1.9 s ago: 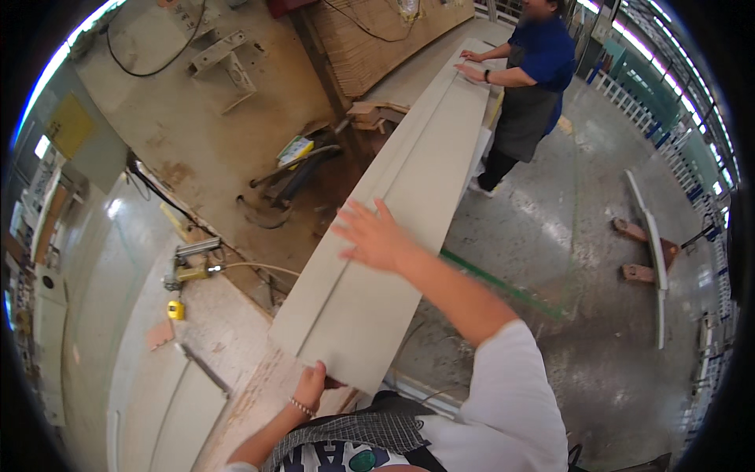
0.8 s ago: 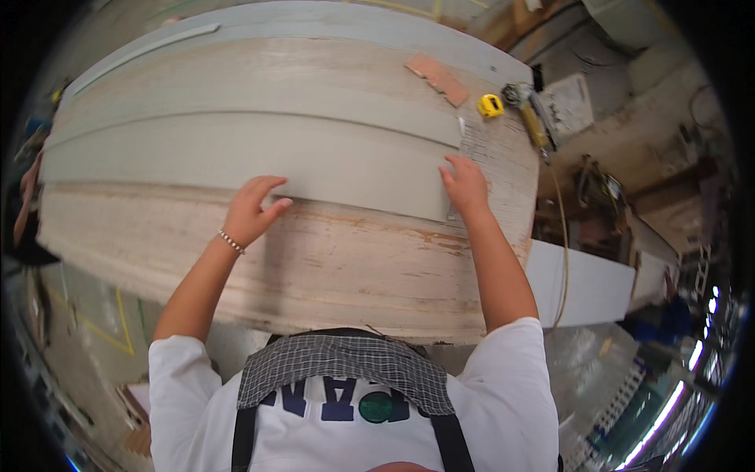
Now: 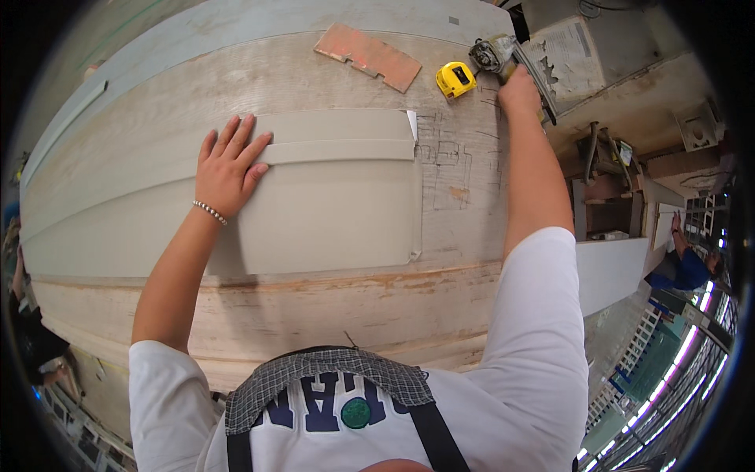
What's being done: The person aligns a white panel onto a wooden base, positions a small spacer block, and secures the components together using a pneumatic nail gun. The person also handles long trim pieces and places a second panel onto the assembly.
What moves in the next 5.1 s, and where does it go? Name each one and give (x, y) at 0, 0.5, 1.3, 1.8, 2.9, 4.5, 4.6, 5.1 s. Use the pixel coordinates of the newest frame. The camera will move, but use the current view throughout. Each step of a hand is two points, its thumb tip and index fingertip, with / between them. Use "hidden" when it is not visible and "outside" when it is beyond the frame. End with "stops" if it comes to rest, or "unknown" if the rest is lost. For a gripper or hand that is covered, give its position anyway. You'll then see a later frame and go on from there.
pneumatic nail gun: (510, 68) (495, 162) (480, 168) (484, 174) (535, 315) (63, 339) (36, 309) hidden
right hand: (507, 84)/(520, 74) (498, 184)/(498, 174) (481, 191)/(483, 176) (486, 206)/(490, 183) (520, 347)/(519, 352) (73, 355)/(73, 347) (41, 320)/(38, 307) unknown

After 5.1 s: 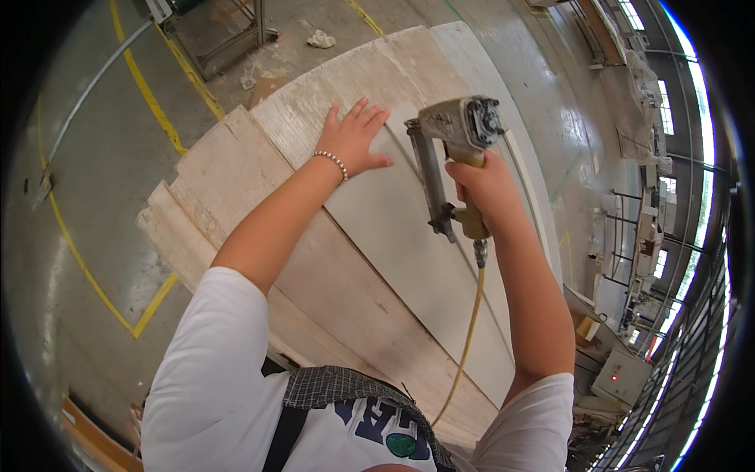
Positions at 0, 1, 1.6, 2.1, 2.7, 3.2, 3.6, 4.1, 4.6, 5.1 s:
long grey-and-white panel with trim strip: (454, 289) (454, 289) (454, 289) (454, 289) (489, 354) (485, 334) (469, 335) (499, 387) (483, 376) (462, 384)
pneumatic nail gun: (458, 153) (440, 146) (448, 429) (415, 461) (442, 467) (496, 452) (503, 433) (517, 438) stops
left hand: (387, 161)/(384, 112) (386, 160)/(385, 110) (418, 185)/(439, 157) (499, 325)/(514, 303) (512, 346)/(518, 328) (515, 337)/(530, 326) (514, 362)/(534, 355) (515, 390)/(535, 387) (514, 416)/(509, 413) (478, 427)/(474, 419)
right hand: (451, 171)/(457, 172) (435, 166)/(441, 164) (452, 446)/(462, 441) (431, 471)/(431, 471) (456, 471)/outside (494, 457)/(500, 458) (503, 434)/(511, 434) (538, 427)/(550, 427) (521, 424)/(532, 421) (494, 440)/(499, 435)

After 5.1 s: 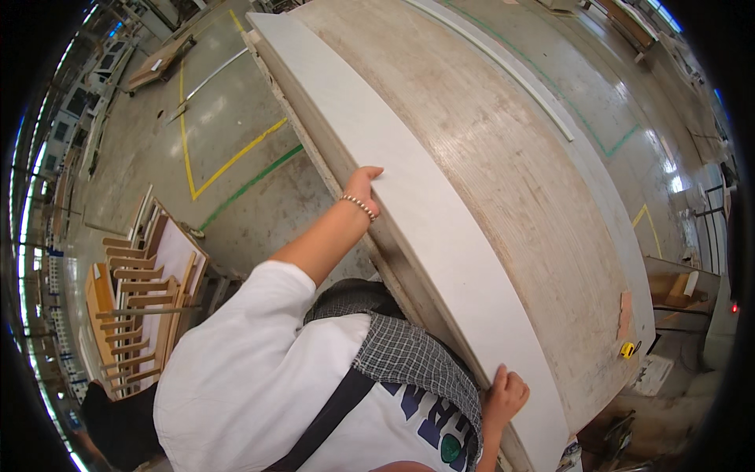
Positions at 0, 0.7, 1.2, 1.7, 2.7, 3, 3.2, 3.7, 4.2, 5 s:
long grey-and-white panel with trim strip: (436, 230) (401, 206) (408, 208) (424, 193) (450, 227) (437, 207) (434, 213) (427, 245) (454, 199) (454, 199)
left hand: (382, 165)/(387, 169) (369, 180)/(383, 186) unknown
right hand: (494, 388)/(506, 369) (518, 326)/(534, 316) (520, 321)/(529, 324) (537, 306)/(548, 309) (521, 302)/(531, 305) (523, 299)/(531, 305) (524, 303)/(528, 311) (460, 321)/(476, 304) (538, 410)/(549, 410) (550, 444)/(548, 453)

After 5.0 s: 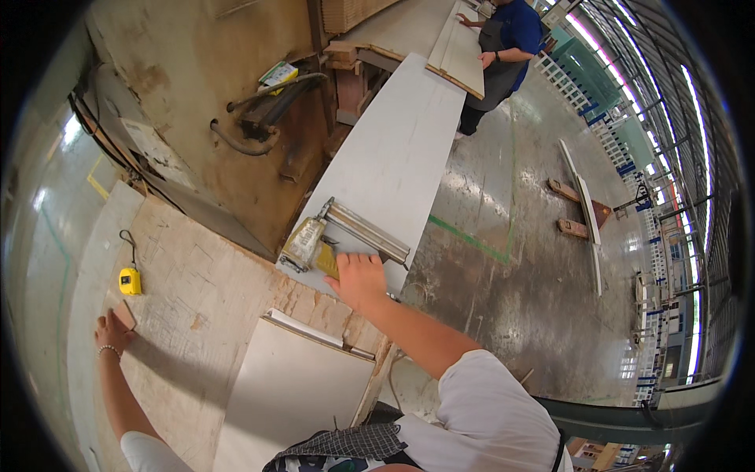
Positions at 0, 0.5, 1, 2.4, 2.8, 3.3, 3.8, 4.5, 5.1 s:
pneumatic nail gun: (333, 244) (331, 283) outside hidden hidden hidden hidden hidden hidden
notched pink spacer block: (121, 319) outside outside hidden hidden hidden hidden hidden hidden
left hand: (131, 339)/(107, 313) outside outside unknown
right hand: (328, 279)/(345, 263) (352, 294)/(351, 265) outside unknown

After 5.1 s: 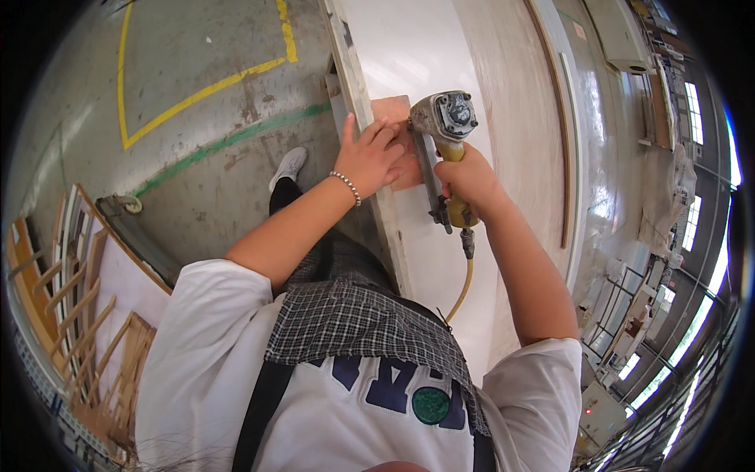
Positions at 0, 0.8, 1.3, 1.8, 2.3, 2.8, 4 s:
pneumatic nail gun: (446, 144) (459, 257) (460, 304) (461, 349) (459, 374) (465, 391) (498, 405)
notched pink spacer block: (398, 142) (419, 246) (425, 294) (432, 337) (434, 361) (439, 386) (442, 390)
left hand: (398, 170)/(395, 153) (414, 266)/(417, 251) (421, 305)/(422, 295) (426, 343)/(429, 336) (429, 367)/(430, 361) (431, 386)/(437, 379) (427, 425)/(436, 424)
right hand: (441, 170)/(440, 161) (450, 281)/(452, 270) (453, 324)/(454, 310) (454, 364)/(455, 353) (453, 387)/(455, 377) (460, 402)/(463, 391) (500, 415)/(502, 396)

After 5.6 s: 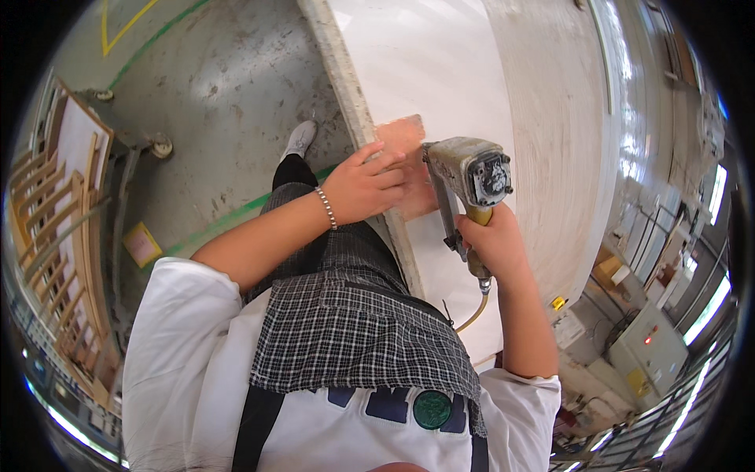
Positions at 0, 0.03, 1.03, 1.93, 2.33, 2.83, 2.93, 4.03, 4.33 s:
pneumatic nail gun: (470, 191) (467, 190) (462, 215) (463, 219) (455, 226) (466, 278) (465, 283) (472, 341) (471, 349)
notched pink spacer block: (408, 166) (408, 167) (414, 187) (413, 191) (410, 199) (432, 256) (432, 261) (457, 329) (459, 342)
left hand: (394, 200)/(403, 188) (394, 199)/(402, 188) (401, 220)/(399, 216) (398, 225)/(401, 218) (397, 232)/(402, 224) (413, 277)/(418, 272) (414, 283)/(420, 277) (443, 339)/(448, 336) (447, 349)/(452, 346)
right hand: (461, 220)/(464, 214) (460, 220)/(463, 214) (452, 243)/(455, 237) (449, 248)/(454, 244) (447, 255)/(449, 246) (456, 302)/(460, 288) (456, 308)/(460, 295) (466, 357)/(471, 343) (466, 364)/(471, 351)

